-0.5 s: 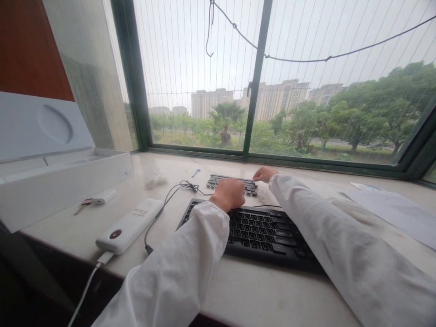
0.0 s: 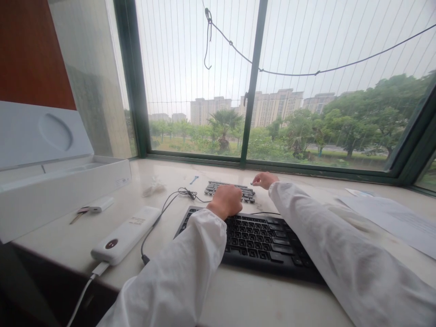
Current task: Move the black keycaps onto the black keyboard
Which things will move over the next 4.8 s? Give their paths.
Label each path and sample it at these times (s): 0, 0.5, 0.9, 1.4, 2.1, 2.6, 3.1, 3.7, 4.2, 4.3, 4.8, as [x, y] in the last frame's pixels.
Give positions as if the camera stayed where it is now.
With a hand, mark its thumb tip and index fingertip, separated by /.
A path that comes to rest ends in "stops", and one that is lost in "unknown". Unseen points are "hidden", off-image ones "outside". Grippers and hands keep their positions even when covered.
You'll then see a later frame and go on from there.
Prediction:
black keycap: [252, 183] [259, 200] [267, 208] [262, 213] [263, 217] stops
left hand: [236, 201]/[237, 202] [241, 200]/[243, 204] [247, 203]/[254, 208] [249, 207]/[259, 210] [250, 211]/[264, 217] stops
right hand: [253, 185]/[254, 184] [262, 202]/[262, 201] [270, 210]/[268, 208] [265, 215]/[263, 212] [266, 220]/[264, 218] stops

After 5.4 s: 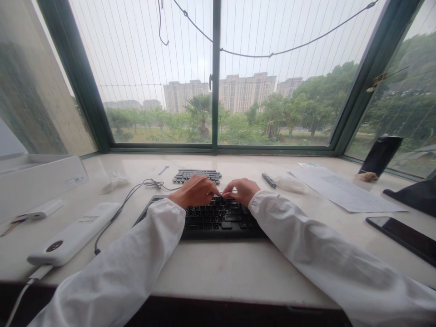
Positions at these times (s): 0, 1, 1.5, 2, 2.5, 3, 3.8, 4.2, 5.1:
black keycap: hidden hidden hidden hidden hidden hidden hidden [217, 166] [218, 196]
left hand: [210, 192]/[224, 196] [210, 194]/[222, 197] [215, 198]/[216, 201] [201, 186]/[206, 189] [201, 186]/[202, 188] [198, 184]/[199, 183] [199, 184]/[200, 183] [198, 182]/[200, 183] [201, 185]/[206, 191]
right hand: [224, 196]/[224, 195] [229, 199]/[226, 201] [231, 202]/[227, 205] [239, 184]/[234, 186] [231, 178]/[231, 180] [216, 169]/[216, 168] [215, 169]/[216, 169] [217, 166]/[218, 167] [219, 197]/[218, 197]

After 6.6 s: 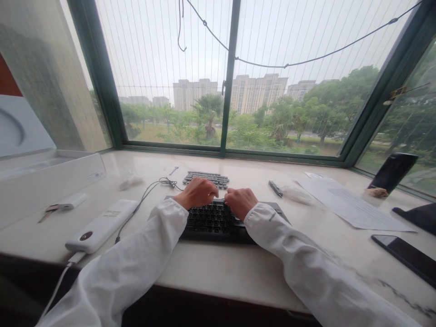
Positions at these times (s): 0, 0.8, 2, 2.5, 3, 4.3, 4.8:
left hand: [211, 193]/[218, 198] [212, 198]/[225, 202] [213, 198]/[224, 202] [213, 198]/[223, 202] [213, 198]/[224, 202] [206, 193]/[216, 195] [205, 190]/[206, 196]
right hand: [227, 200]/[230, 203] [227, 201]/[226, 201] [227, 202]/[225, 202] [227, 202]/[225, 202] [227, 202]/[225, 202] [237, 194]/[234, 196] [241, 193]/[240, 195]

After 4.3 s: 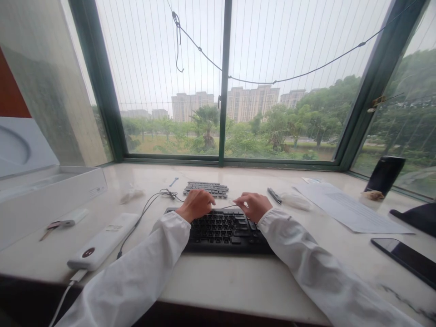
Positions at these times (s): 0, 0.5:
left hand: [207, 203]/[216, 205] [206, 201]/[207, 207]

